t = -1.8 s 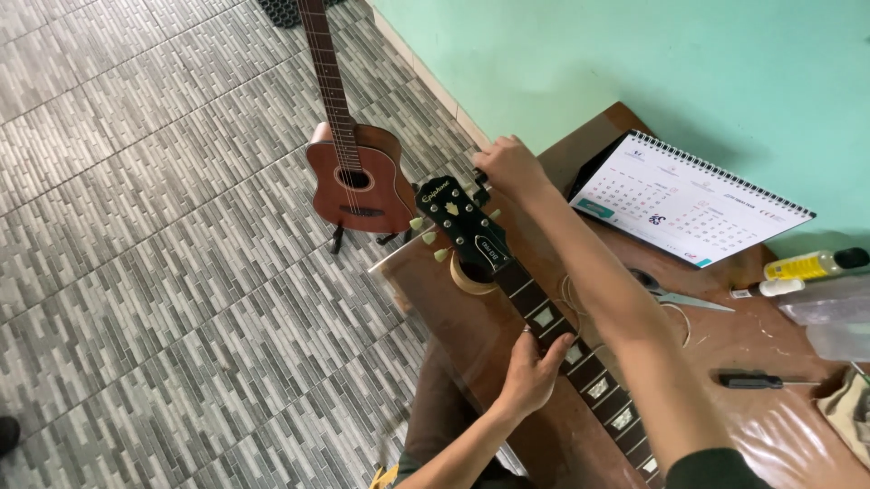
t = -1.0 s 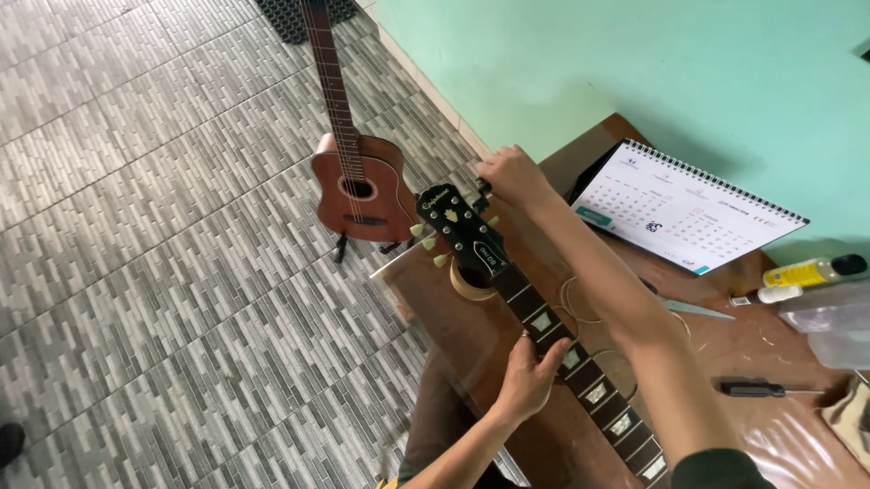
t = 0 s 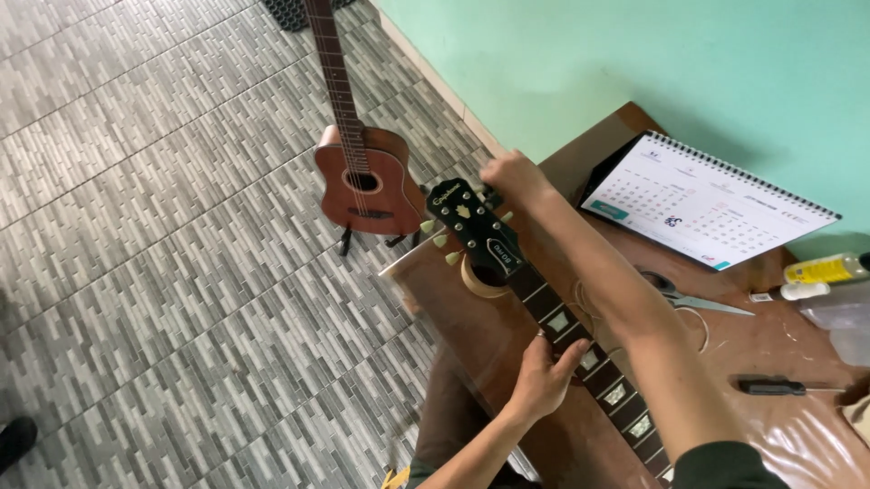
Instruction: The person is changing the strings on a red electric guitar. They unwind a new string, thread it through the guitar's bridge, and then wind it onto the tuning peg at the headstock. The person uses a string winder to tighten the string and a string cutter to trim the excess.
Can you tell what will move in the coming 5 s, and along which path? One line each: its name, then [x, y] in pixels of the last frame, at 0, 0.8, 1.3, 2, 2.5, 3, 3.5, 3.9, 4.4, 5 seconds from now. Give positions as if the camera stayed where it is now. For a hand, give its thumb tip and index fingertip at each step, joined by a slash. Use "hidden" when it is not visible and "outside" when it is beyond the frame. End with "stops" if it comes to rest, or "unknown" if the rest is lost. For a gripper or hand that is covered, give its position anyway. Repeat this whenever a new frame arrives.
black string winder: [491, 193] [498, 191] [505, 200] [499, 195] [501, 199] [510, 191] [522, 203] [520, 197] [530, 201] [526, 218]
left hand: [584, 342]/[567, 359] [583, 342]/[554, 358] [584, 340]/[577, 338] [586, 343]/[551, 361] [586, 341]/[563, 356] stops
right hand: [496, 170]/[500, 187] [503, 168]/[508, 184] [516, 192]/[521, 205] [506, 177]/[511, 194] [515, 192]/[505, 198] [528, 172]/[517, 183] [544, 178]/[533, 187] [546, 176]/[532, 181] [530, 175]/[541, 185] [536, 205]/[540, 215]

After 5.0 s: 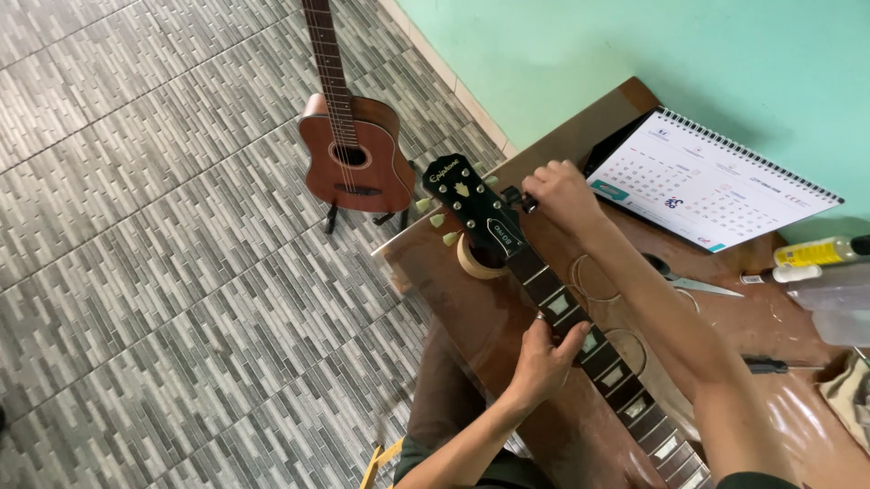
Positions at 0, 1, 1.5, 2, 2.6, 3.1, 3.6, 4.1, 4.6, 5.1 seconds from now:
black string winder: [523, 200] [508, 178] [500, 185] [500, 191] [515, 199] [516, 199] [516, 201] [510, 194] [515, 200] [515, 201]
left hand: [586, 324]/[560, 340] [591, 336]/[575, 330] [541, 302]/[527, 274] [475, 215]/[483, 193] [489, 205]/[484, 201] [496, 211]/[493, 212] [500, 231]/[494, 217] [486, 232]/[478, 203] [478, 214]/[480, 204] [477, 200]/[470, 195]
right hand: [534, 186]/[538, 197] [517, 153]/[518, 160] [501, 161]/[501, 165] [505, 189]/[501, 179] [526, 195]/[524, 189] [525, 208]/[522, 199] [525, 208]/[521, 197] [523, 212]/[518, 200] [535, 213]/[523, 197] [526, 206]/[521, 199]

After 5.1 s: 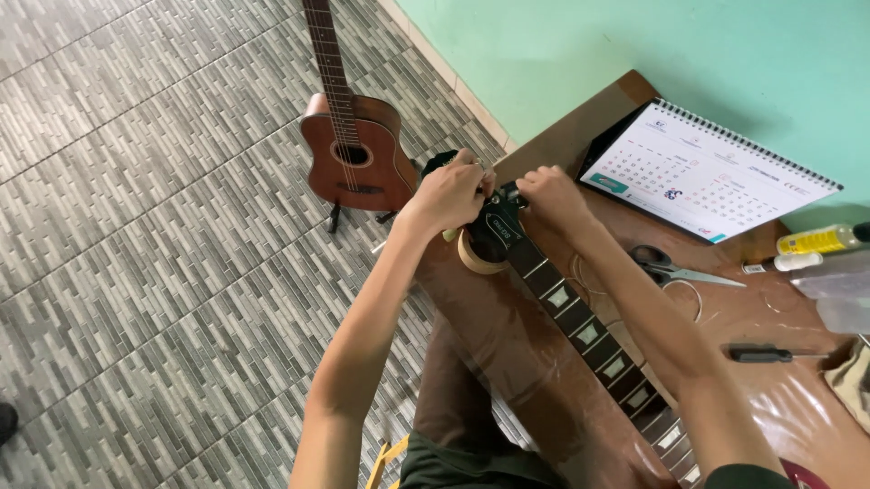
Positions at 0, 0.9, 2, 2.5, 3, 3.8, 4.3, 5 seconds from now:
black string winder: [518, 198] [521, 196] [510, 189] [522, 193] [513, 180] [520, 190] [511, 176] [514, 196]
left hand: [480, 198]/[474, 194] [489, 198]/[483, 195] [488, 204]/[481, 178] [488, 206]/[483, 184] [492, 209]/[497, 207] [497, 215]/[492, 206] [490, 223]/[489, 206] [487, 218]/[485, 215]
right hand: [529, 203]/[524, 197] [537, 194]/[529, 189] [512, 187]/[507, 178] [536, 183]/[533, 181] [521, 156]/[522, 158] [529, 179]/[524, 180] [519, 158]/[515, 160] [532, 209]/[522, 191]

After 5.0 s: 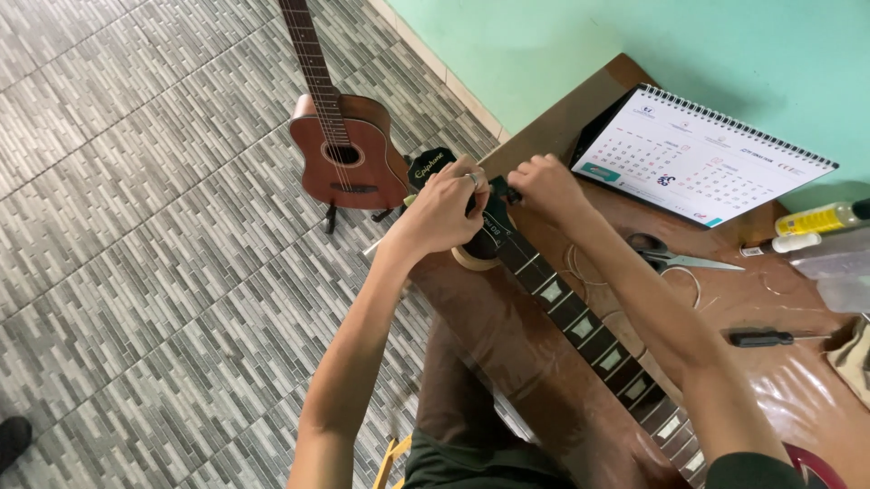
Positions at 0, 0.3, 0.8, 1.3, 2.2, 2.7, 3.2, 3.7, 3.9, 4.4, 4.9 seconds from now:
black string winder: [507, 190] [497, 182] hidden hidden [504, 187] [500, 180] [496, 181] [532, 201] [548, 209] [591, 232] [615, 299]
left hand: [476, 217]/[473, 214] [491, 193]/[488, 194] [508, 168]/[504, 178] [519, 163]/[513, 174] [476, 167]/[472, 165] [489, 164]/[483, 160] [488, 165]/[489, 159] [501, 167]/[500, 163] [506, 174]/[505, 167] [516, 173]/[515, 170] [526, 166]/[519, 159]
right hand: [526, 202]/[515, 184] [496, 171]/[490, 168] [491, 175]/[493, 169] [506, 191]/[509, 182] [519, 184]/[513, 181] [510, 160]/[509, 164] [488, 154]/[491, 156] [488, 161]/[494, 164] [510, 160]/[511, 161] [575, 250]/[604, 224] [625, 256]/[641, 241]

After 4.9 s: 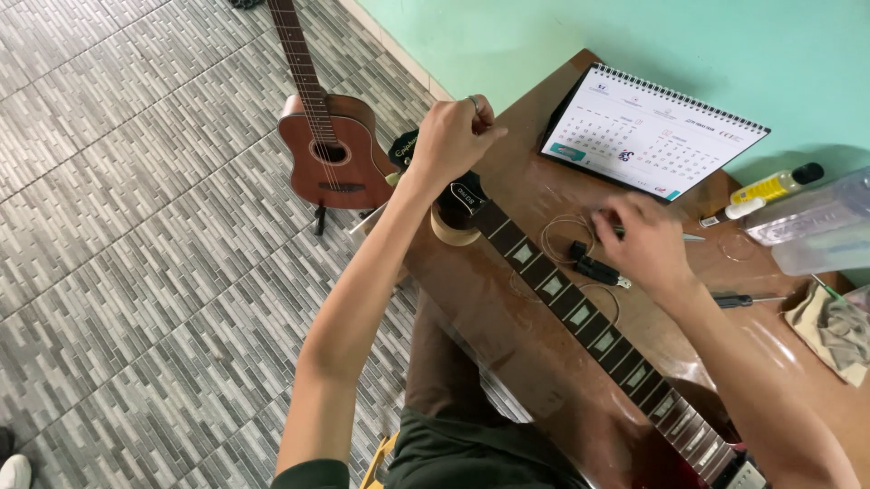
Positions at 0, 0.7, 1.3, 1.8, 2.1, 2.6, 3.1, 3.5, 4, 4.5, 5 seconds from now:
thin metal guitar string: [492, 141] [457, 159] [462, 164] [465, 161] [473, 141] [466, 140] [482, 180] [507, 202] [501, 203] [586, 280] [656, 473]
left hand: [496, 135]/[489, 129] [452, 172]/[445, 168] [457, 183]/[444, 176] [459, 173]/[446, 177] [456, 173]/[446, 174] [458, 175]/[469, 152] [470, 178]/[468, 173] [490, 190]/[490, 193] [474, 176]/[457, 183] [530, 271]/[536, 267] [647, 474]/[652, 474]
right hand: [591, 219]/[605, 204] [464, 157]/[466, 160] [471, 158]/[467, 170] [480, 163]/[475, 162] [487, 130]/[481, 128] [476, 129]/[472, 129] [498, 190]/[488, 194] [527, 217]/[523, 216] [532, 240]/[518, 236] [645, 308]/[636, 290] outside/[660, 450]

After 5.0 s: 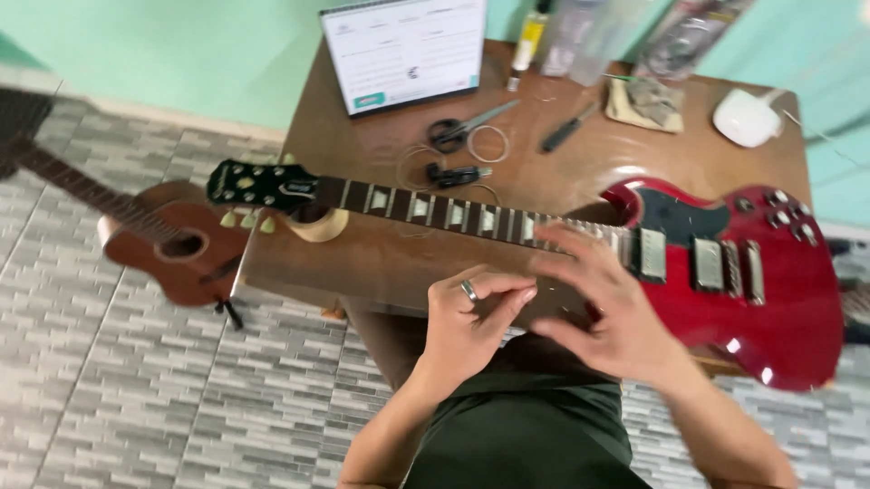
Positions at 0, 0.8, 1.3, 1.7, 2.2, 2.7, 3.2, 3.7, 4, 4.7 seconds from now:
thin metal guitar string: [536, 285] [647, 429] [625, 442] [600, 425] [568, 398] [500, 338] [508, 339] stops
left hand: [531, 291]/[533, 288] [649, 446]/[651, 438] [627, 447]/[632, 447] [600, 426]/[599, 425] [571, 430]/[555, 444] [444, 289]/[475, 297] [487, 323]/[510, 330] [468, 324]/[493, 330] [465, 327]/[490, 333] [471, 330]/[494, 336]
right hand: [532, 330]/[528, 266] [645, 435]/[650, 422] [625, 442]/[616, 446] [601, 431]/[590, 420] [592, 410]/[577, 409] [755, 316]/[763, 293] [797, 324]/[820, 294] [756, 314]/[758, 298] [758, 301]/[748, 299] [784, 325]/[772, 308]

